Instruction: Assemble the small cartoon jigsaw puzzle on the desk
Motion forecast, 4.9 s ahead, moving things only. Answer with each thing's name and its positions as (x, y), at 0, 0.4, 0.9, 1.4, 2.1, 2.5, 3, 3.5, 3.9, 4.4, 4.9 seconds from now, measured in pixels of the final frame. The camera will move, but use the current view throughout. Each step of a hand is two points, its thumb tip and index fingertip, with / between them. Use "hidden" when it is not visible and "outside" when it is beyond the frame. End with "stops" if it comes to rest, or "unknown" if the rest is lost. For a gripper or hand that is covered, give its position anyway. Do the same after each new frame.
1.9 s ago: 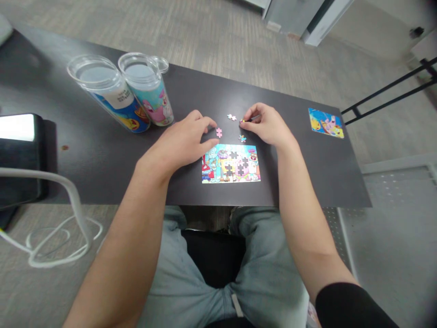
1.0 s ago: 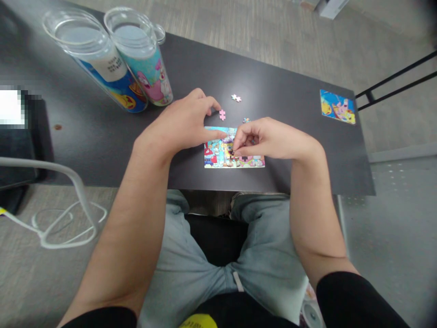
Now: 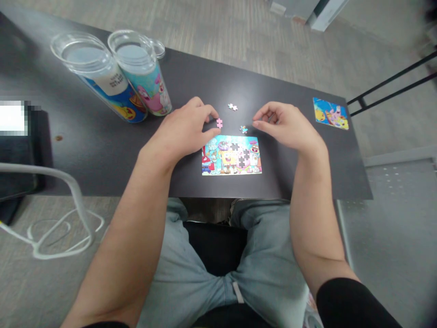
teal jigsaw piece: (244, 129) (242, 128) (246, 127) (243, 128) (241, 138) (236, 142) (234, 144) hidden hidden hidden hidden
pink jigsaw piece: (220, 123) (219, 123) (219, 123) (221, 124) (221, 123) (221, 123) (221, 124) (223, 126) (236, 126) (248, 136) (243, 158)
left hand: (216, 132)/(217, 122) (219, 130)/(218, 124) (219, 130)/(218, 123) (220, 132)/(221, 125) (219, 132)/(222, 125) (217, 133)/(222, 125) (219, 133)/(222, 125) (220, 129)/(222, 125) (239, 130)/(234, 119) (231, 122)/(229, 120) (235, 126)/(228, 122)
right hand: (248, 128)/(254, 124) (237, 136)/(243, 129) (241, 133)/(248, 129) (239, 134)/(246, 132) (234, 147)/(239, 135) (233, 151)/(234, 142) (233, 150)/(235, 142) (231, 137)/(238, 131) (227, 136)/(233, 125) (241, 148)/(244, 136) (239, 168)/(245, 160)

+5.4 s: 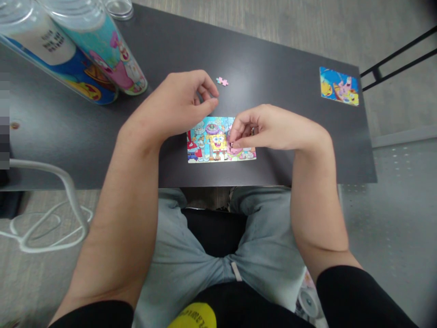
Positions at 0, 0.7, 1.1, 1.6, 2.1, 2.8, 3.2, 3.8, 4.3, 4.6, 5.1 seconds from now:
pink and white jigsaw piece: (222, 81) (222, 81) (222, 81) (224, 87) (232, 96) (242, 118) (241, 122) (240, 131) (237, 134) hidden hidden
left hand: (223, 107)/(214, 102) (217, 114)/(213, 106) (232, 144)/(230, 114) (227, 134)/(220, 110) (214, 118)/(210, 103) (222, 113)/(208, 97) (218, 113)/(210, 96) (229, 112)/(213, 93) (221, 112)/(214, 93) (226, 107)/(208, 95) (190, 74)/(187, 82)
right hand: (227, 158)/(236, 146) (226, 122)/(240, 113) (229, 92)/(225, 82) (228, 95)/(226, 91) (226, 107)/(233, 97) (233, 134)/(241, 114) (235, 135)/(240, 124) (232, 146)/(241, 133) (231, 145)/(238, 131) (229, 133)/(240, 121) (239, 150)/(231, 139)

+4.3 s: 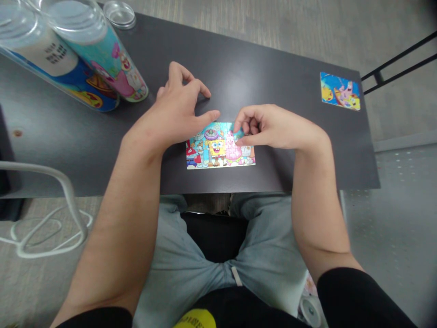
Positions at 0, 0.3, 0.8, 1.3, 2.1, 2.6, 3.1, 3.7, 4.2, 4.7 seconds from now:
turquoise SpongeBob jigsaw puzzle: (220, 146) (220, 146) (221, 147) (319, 138) (341, 130) (336, 135) stops
left hand: (221, 118)/(215, 99) (226, 113)/(209, 100) (191, 82)/(187, 88) (189, 135)/(182, 132) (197, 136)/(175, 112) (199, 146)/(185, 118) (209, 147)/(200, 119) (220, 149)/(199, 122) (221, 149)/(198, 121) (218, 149)/(191, 122)
right hand: (232, 150)/(238, 136) (229, 139)/(240, 127) (239, 155)/(231, 145) (333, 144)/(312, 133) (359, 136)/(338, 140) (369, 138)/(362, 122) (24, 218)/(32, 125) (7, 184)/(42, 109) (3, 183)/(44, 110) (25, 163)/(43, 106)

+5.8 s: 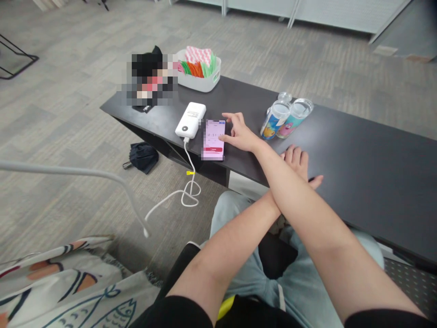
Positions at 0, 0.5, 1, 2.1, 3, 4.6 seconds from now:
left hand: (318, 175)/(306, 156) (313, 174)/(310, 151) (312, 166)/(297, 143) (316, 165)/(295, 136) (306, 167)/(297, 136) (309, 168)/(299, 137)
right hand: (220, 139)/(220, 116) (268, 194)/(259, 181) (424, 161)/(436, 158) outside outside outside

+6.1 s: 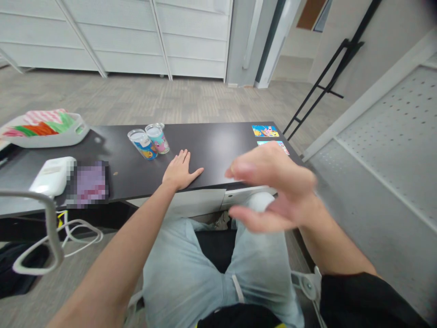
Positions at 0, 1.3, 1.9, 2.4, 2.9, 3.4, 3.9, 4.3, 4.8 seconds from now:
turquoise SpongeBob jigsaw puzzle: (272, 145) (241, 158) (226, 163) (221, 162) (218, 163) (219, 163) (218, 164) (218, 164) (233, 161)
left hand: (202, 168)/(188, 154) (200, 167)/(187, 153) (198, 167)/(187, 154) (199, 169)/(188, 154) (211, 176)/(204, 157) (213, 179)/(206, 157) (210, 180)/(202, 159) (209, 178)/(202, 157) (207, 156)/(198, 154)
right hand: (235, 211)/(229, 176) (242, 163)/(247, 156) (231, 169)/(233, 161) (224, 171)/(224, 160) (227, 171)/(226, 152) (228, 172)/(226, 155) (229, 173)/(228, 156) (225, 172)/(224, 156) (236, 159)/(238, 149)

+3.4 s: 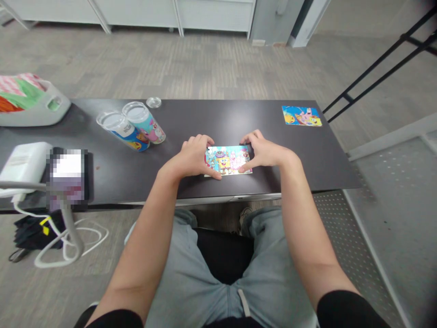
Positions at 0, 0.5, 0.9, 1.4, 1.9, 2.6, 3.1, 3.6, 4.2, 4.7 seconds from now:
turquoise SpongeBob jigsaw puzzle: (228, 160) (227, 161) (227, 161) (248, 156) (303, 140) (305, 139) (298, 118) (295, 115) stops
blue cartoon jigsaw puzzle: (302, 116) (302, 116) (302, 116) (302, 116) (302, 116) (234, 133) (227, 146) (226, 152) (225, 161) (224, 158)
left hand: (219, 178)/(212, 147) (215, 179)/(207, 150) (215, 177)/(207, 147) (212, 151)/(202, 144) (212, 150)/(204, 145) (225, 147)/(225, 134) (220, 174)/(222, 158) (217, 167)/(206, 142) (217, 177)/(208, 152) (214, 168)/(212, 148)
right hand: (239, 172)/(239, 147) (240, 172)/(242, 148) (236, 171)/(237, 148) (252, 155)/(256, 140) (311, 132)/(310, 124) (255, 141)/(261, 127) (289, 120)/(299, 115) (232, 148)/(236, 128) (226, 168)/(228, 149) (225, 161)/(226, 150)

